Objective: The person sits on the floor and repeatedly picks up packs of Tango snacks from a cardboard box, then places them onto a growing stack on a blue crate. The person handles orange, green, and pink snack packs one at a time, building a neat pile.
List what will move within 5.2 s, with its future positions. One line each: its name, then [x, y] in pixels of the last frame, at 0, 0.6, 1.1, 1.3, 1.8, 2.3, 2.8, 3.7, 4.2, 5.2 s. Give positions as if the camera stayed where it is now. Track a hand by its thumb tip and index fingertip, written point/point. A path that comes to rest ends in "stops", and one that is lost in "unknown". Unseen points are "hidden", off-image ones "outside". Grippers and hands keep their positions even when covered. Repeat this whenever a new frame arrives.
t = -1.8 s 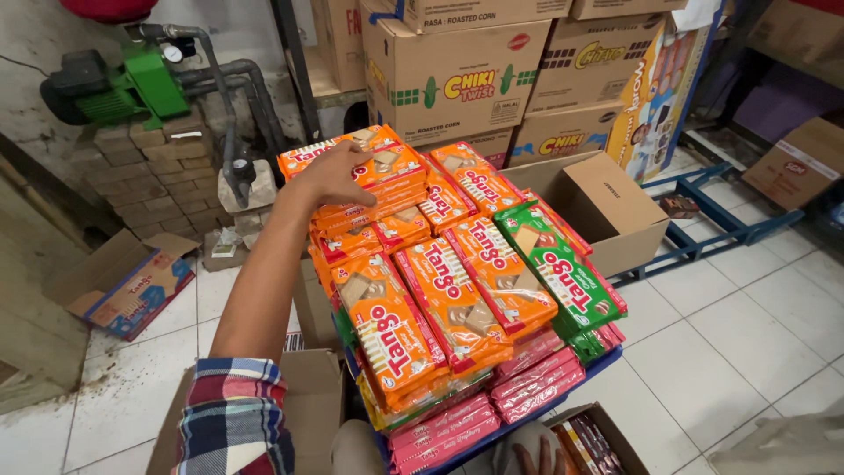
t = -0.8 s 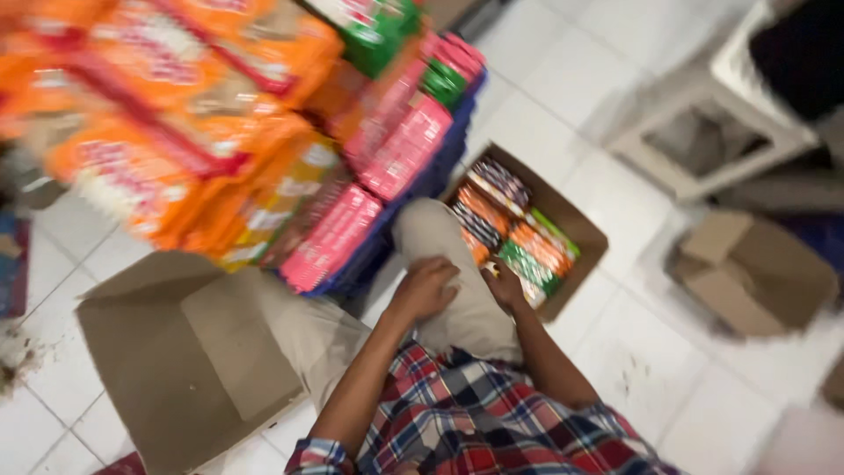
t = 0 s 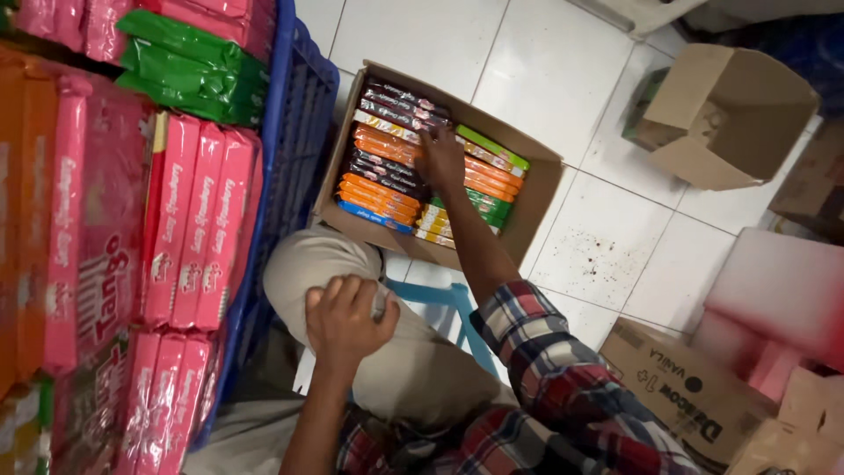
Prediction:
yellow Tango pack: [388, 128] [397, 136] [395, 251] [320, 372] hidden hidden outside stops
stack of dark chocolate Tango packs: [402, 106] [402, 106] [402, 106] [402, 106] [402, 106] [402, 106] [402, 106] [402, 106] [392, 102] [377, 232]
left hand: [390, 299]/[375, 299] [396, 279]/[378, 281] [403, 326]/[322, 261] outside/[235, 415] unknown
right hand: [416, 157]/[414, 126] [402, 156]/[417, 151] [427, 290]/[442, 259] [371, 429]/[378, 357] [329, 340]/[308, 312] [335, 311]/[321, 281] [334, 312]/[321, 280] [405, 216]/[425, 179] [400, 118]/[395, 76] [391, 310]/[412, 227]

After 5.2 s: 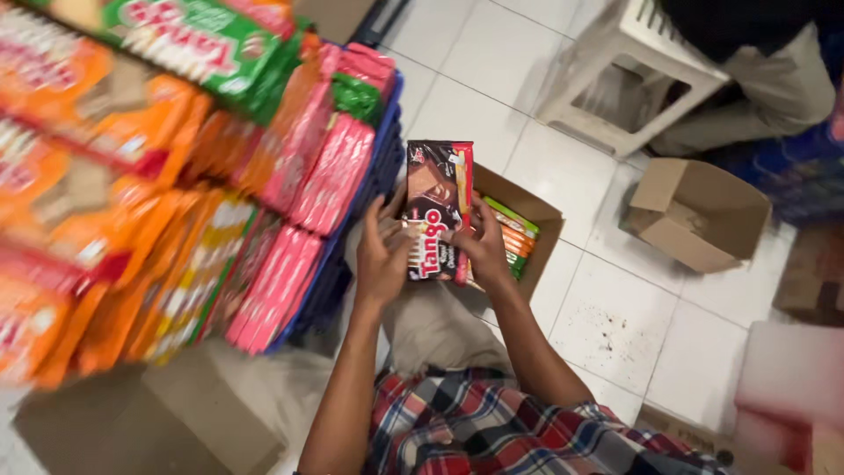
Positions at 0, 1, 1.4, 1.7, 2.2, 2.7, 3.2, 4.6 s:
stack of dark chocolate Tango packs: [438, 211] outside outside outside hidden hidden hidden hidden
left hand: [416, 240]/[381, 204] outside outside outside [440, 299]/[446, 276] [448, 299]/[436, 290] [464, 290]/[442, 284] [464, 285]/[444, 282]
right hand: [445, 240]/[462, 199] [385, 286]/[387, 242] [387, 282]/[389, 241] [383, 284]/[386, 241] [440, 272]/[447, 258] [478, 284]/[482, 289] [458, 250]/[458, 247] [490, 279]/[480, 263]

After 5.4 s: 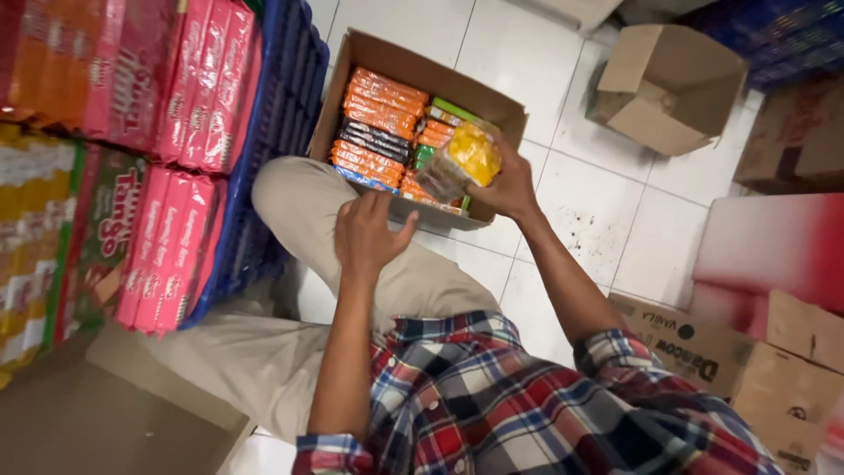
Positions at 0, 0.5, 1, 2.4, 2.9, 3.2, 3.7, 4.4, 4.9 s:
bunch of yellow Tango packs: [459, 162] [332, 168] hidden outside outside outside outside hidden hidden
left hand: [419, 219]/[396, 200] [370, 262]/[245, 141] unknown
right hand: [465, 190]/[489, 130] [428, 156]/[434, 51] [282, 231]/[245, 129] [311, 192]/[291, 154] [320, 192]/[301, 155] [322, 198]/[301, 159] [330, 199]/[311, 162] [413, 171]/[410, 150] [452, 193]/[462, 198]

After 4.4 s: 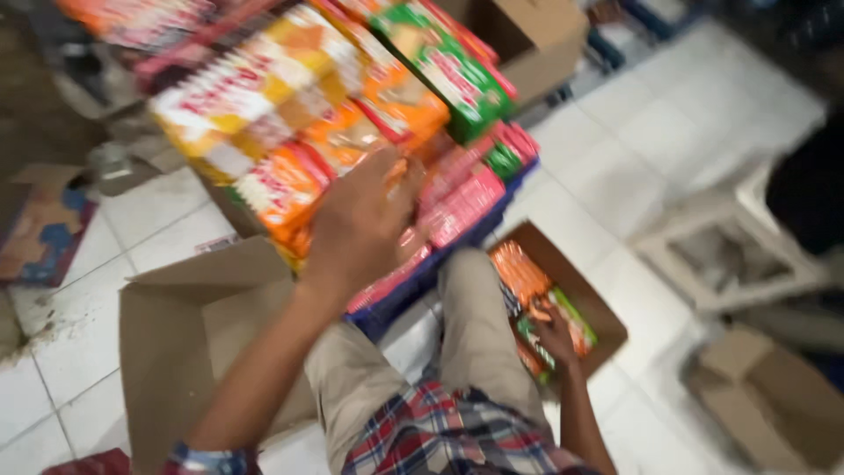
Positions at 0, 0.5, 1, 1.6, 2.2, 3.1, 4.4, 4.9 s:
yellow Tango pack: hidden hidden [512, 338] [532, 330] [528, 254] [240, 39] hidden hidden
left hand: [427, 220]/[417, 173] [507, 343]/[502, 332] [524, 338]/[509, 325] [527, 333]/[509, 323] [534, 299]/[511, 227] [273, 90]/[241, 62] [486, 338]/[486, 326] [501, 319]/[495, 310]
right hand: [533, 315]/[535, 301] [543, 355]/[549, 364] [509, 343]/[512, 330] [525, 346]/[531, 345] [506, 299]/[571, 262] [446, 301]/[451, 275] [517, 365]/[516, 361] [539, 319]/[544, 300]

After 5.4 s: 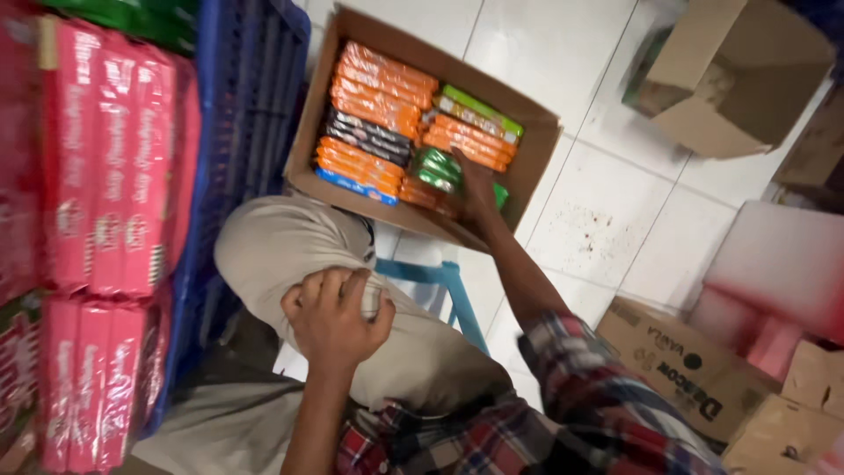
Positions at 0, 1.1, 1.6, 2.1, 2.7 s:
right hand: [439, 200]/[451, 138] [336, 308]/[325, 275] [336, 286]/[327, 257] [334, 290]/[326, 262] [333, 290]/[323, 264]

